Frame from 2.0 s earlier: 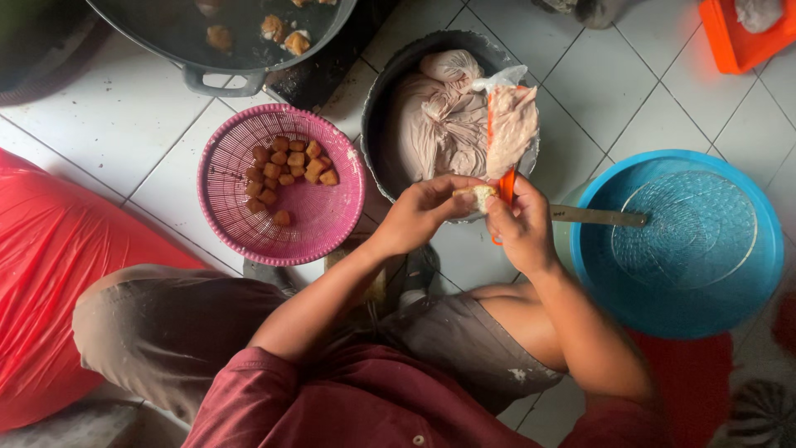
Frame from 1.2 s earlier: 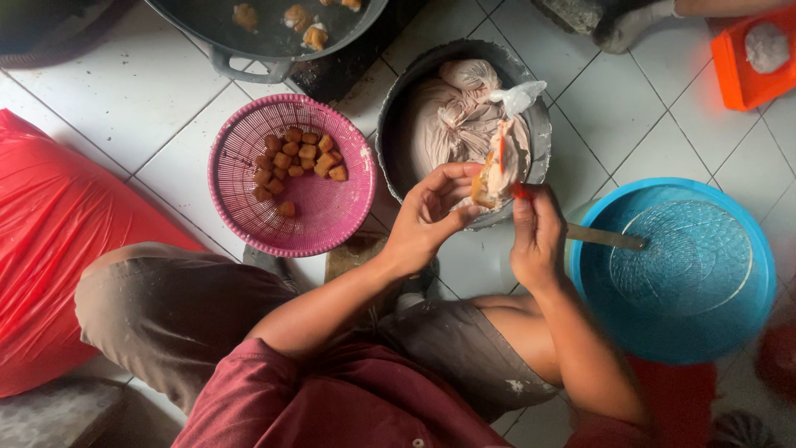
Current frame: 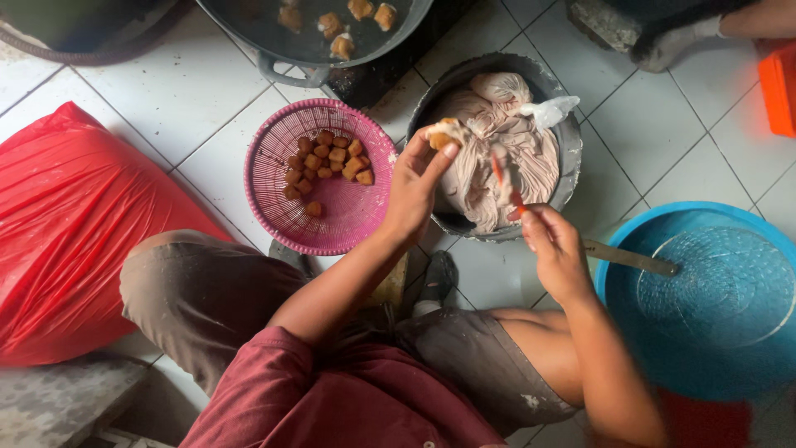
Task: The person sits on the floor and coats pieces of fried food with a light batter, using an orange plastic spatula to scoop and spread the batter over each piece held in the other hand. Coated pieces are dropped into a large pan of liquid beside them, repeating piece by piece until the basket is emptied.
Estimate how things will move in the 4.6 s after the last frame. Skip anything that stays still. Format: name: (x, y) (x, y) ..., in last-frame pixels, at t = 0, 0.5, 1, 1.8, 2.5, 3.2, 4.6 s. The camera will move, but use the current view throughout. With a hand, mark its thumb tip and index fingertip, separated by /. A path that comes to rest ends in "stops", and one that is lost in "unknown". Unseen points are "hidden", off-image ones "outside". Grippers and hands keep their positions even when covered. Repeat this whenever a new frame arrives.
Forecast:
orange plastic spatula: (511, 197) (515, 204) (528, 201) (541, 206) (536, 199) (523, 195) (508, 198)
fried tofu cube: (443, 137) (315, 59) (315, 59) (315, 59) (315, 59) (315, 59) hidden
fried tofu cube: hidden hidden hidden (498, 227) (483, 202) (498, 209) (402, 150)
left hand: (450, 157)/(450, 136) (330, 91)/(330, 77) (330, 207)/(303, 193) (492, 234)/(493, 221) (473, 197)/(477, 197) (493, 220)/(494, 165) (411, 144)/(409, 136)
right hand: (525, 217)/(510, 222) (522, 216)/(505, 224) (541, 214)/(513, 225) (499, 233)/(516, 231) (519, 218)/(509, 221) (523, 212)/(521, 206) (519, 221)/(505, 224)

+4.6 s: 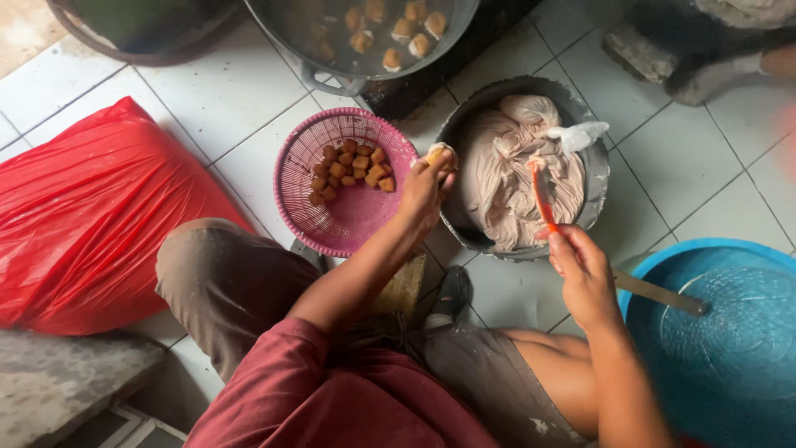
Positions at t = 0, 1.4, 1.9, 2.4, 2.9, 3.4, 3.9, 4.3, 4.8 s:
orange plastic spatula: (545, 212) (569, 211) (565, 205) (593, 209) (548, 216) (555, 214) (555, 219) (576, 224) (560, 225)
fried tofu cube: hidden hidden (521, 225) (538, 240) (525, 205) (514, 207) (507, 210) (518, 217) (479, 174)
left hand: (448, 150)/(446, 142) (378, 185)/(370, 178) (522, 229)/(522, 209) (526, 235)/(542, 227) (519, 211)/(532, 195) (512, 211)/(523, 190) (497, 211)/(517, 196) (509, 227)/(524, 187) (468, 185)/(471, 160)
right hand: (554, 236)/(538, 238) (578, 227)/(551, 235) (526, 237)/(540, 234) (556, 239)/(565, 235) (564, 240)/(540, 246) (549, 233)/(548, 232) (563, 232)/(569, 206) (576, 233)/(596, 203) (552, 236)/(565, 213)

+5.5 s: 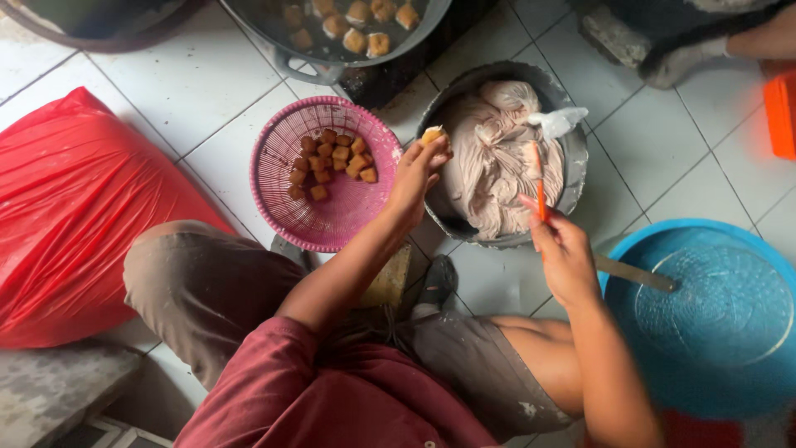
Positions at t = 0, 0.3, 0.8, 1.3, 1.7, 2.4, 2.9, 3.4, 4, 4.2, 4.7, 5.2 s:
orange plastic spatula: (540, 193) (553, 195) (563, 185) (483, 183) (489, 187) (563, 171) (568, 183) (555, 196) (550, 188) (559, 193) (537, 196) (519, 183)
fried tofu cube: (433, 137) (381, 51) hidden hidden hidden hidden hidden hidden hidden hidden hidden hidden
fried tofu cube: hidden hidden hidden hidden hidden (488, 174) (518, 209) (491, 174) (498, 175) (509, 180) (476, 145) (450, 127)
left hand: (440, 140)/(445, 140) (378, 69)/(382, 56) (352, 168)/(326, 143) (351, 165)/(340, 164) (346, 158)/(335, 153) (489, 169)/(482, 162) (508, 212)/(520, 195) (491, 171)/(493, 171) (491, 187)/(506, 145) (502, 195)/(508, 154) (472, 158)/(472, 136) (445, 136)/(450, 131)
right hand: (530, 219)/(519, 202) (543, 215)/(530, 198) (559, 208)/(545, 205) (482, 187)/(484, 189) (487, 185)/(480, 180) (527, 190)/(534, 195) (538, 209)/(534, 209) (547, 214)/(523, 222) (559, 206)/(560, 194) (568, 211)/(578, 194) (551, 217)/(559, 202) (531, 209)/(520, 202)

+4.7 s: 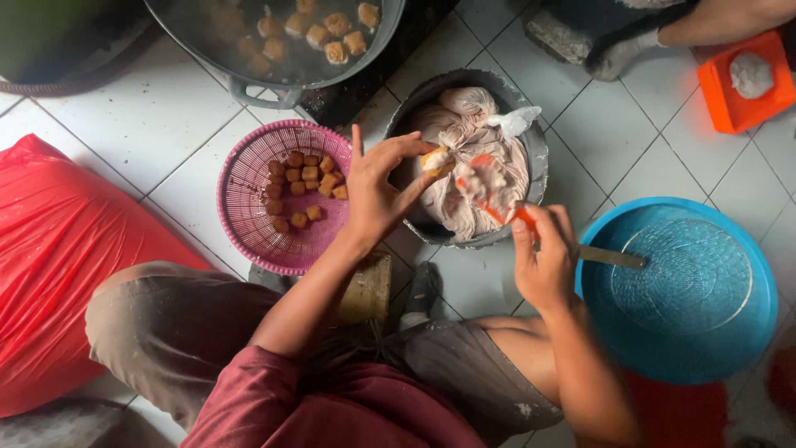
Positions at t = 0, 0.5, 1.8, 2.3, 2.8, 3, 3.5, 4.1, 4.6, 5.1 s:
orange plastic spatula: (500, 202) (482, 190) (518, 186) (539, 183) (550, 184) (548, 183) (550, 182) (532, 191) (539, 186) (497, 193)
fried tofu cube: (435, 159) (409, 142) hidden hidden hidden hidden hidden hidden hidden hidden
fried tofu cube: hidden hidden hidden (481, 209) (501, 212) (500, 213) (494, 215) (487, 217) (491, 206) (475, 181)
left hand: (433, 172)/(430, 151) (406, 152)/(411, 146) (344, 194)/(333, 194) (481, 222)/(486, 186) outside outside (576, 317)/(639, 281) (486, 203)/(484, 197) (480, 198)/(483, 203) (466, 182)/(477, 177)
right hand: (515, 220)/(520, 205) (496, 214)/(485, 208) (526, 202)/(492, 205) (487, 218)/(499, 205) (504, 217)/(508, 218) (510, 216)/(514, 211) (507, 224)/(508, 224) (485, 225)/(492, 220) (502, 214)/(501, 211) (505, 214)/(481, 213)

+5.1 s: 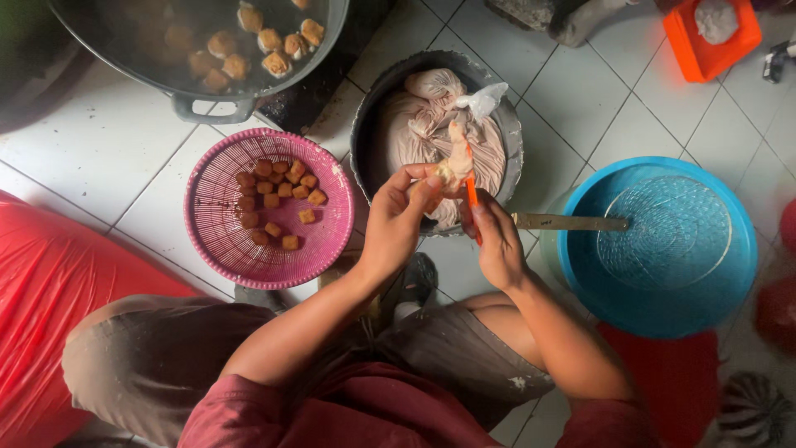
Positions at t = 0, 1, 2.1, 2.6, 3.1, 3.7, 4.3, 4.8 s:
orange plastic spatula: (470, 184) (483, 189) (479, 175) (522, 175) (538, 164) (454, 195) (465, 198) (499, 184)
fried tofu cube: (445, 177) (421, 167) (263, 76) hidden hidden hidden hidden hidden
left hand: (436, 179)/(446, 171) (427, 184)/(429, 151) (351, 73)/(305, 47) unknown
right hand: (480, 205)/(456, 206) (509, 199)/(517, 181) (498, 197)/(477, 197) (536, 201)/(513, 196) (544, 189)/(518, 183) (472, 204)/(468, 201) (468, 200)/(460, 200) (498, 206)/(491, 215)

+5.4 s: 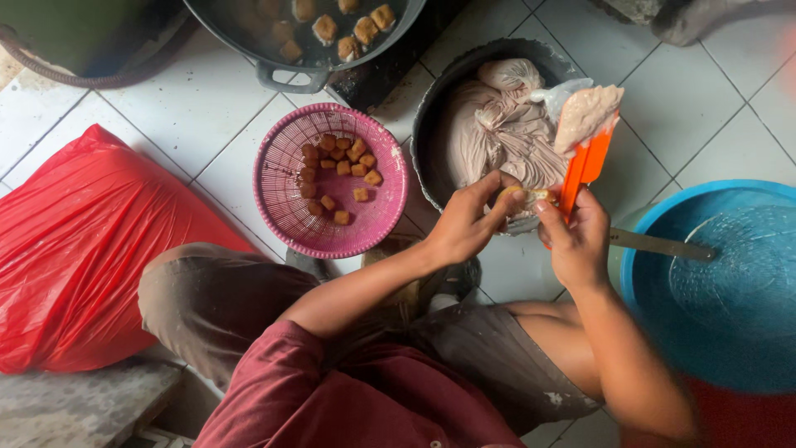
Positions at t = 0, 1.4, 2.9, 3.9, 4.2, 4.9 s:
orange plastic spatula: (582, 162) (564, 182) (539, 176) (481, 191) (509, 170) (581, 158)
fried tofu cube: (529, 197) (509, 168) hidden hidden hidden hidden
fried tofu cube: hidden hidden hidden hidden (405, 152) (537, 175)
left hand: (519, 198)/(516, 198) (509, 187)/(507, 126) (343, 108)/(338, 98) (351, 191)/(350, 189) (406, 145)/(396, 126) (518, 183)/(522, 169)
right hand: (540, 207)/(547, 199) (572, 201)/(583, 188) (551, 204)/(529, 208) (479, 189)/(474, 180) (505, 173)/(500, 167) (527, 191)/(538, 184)

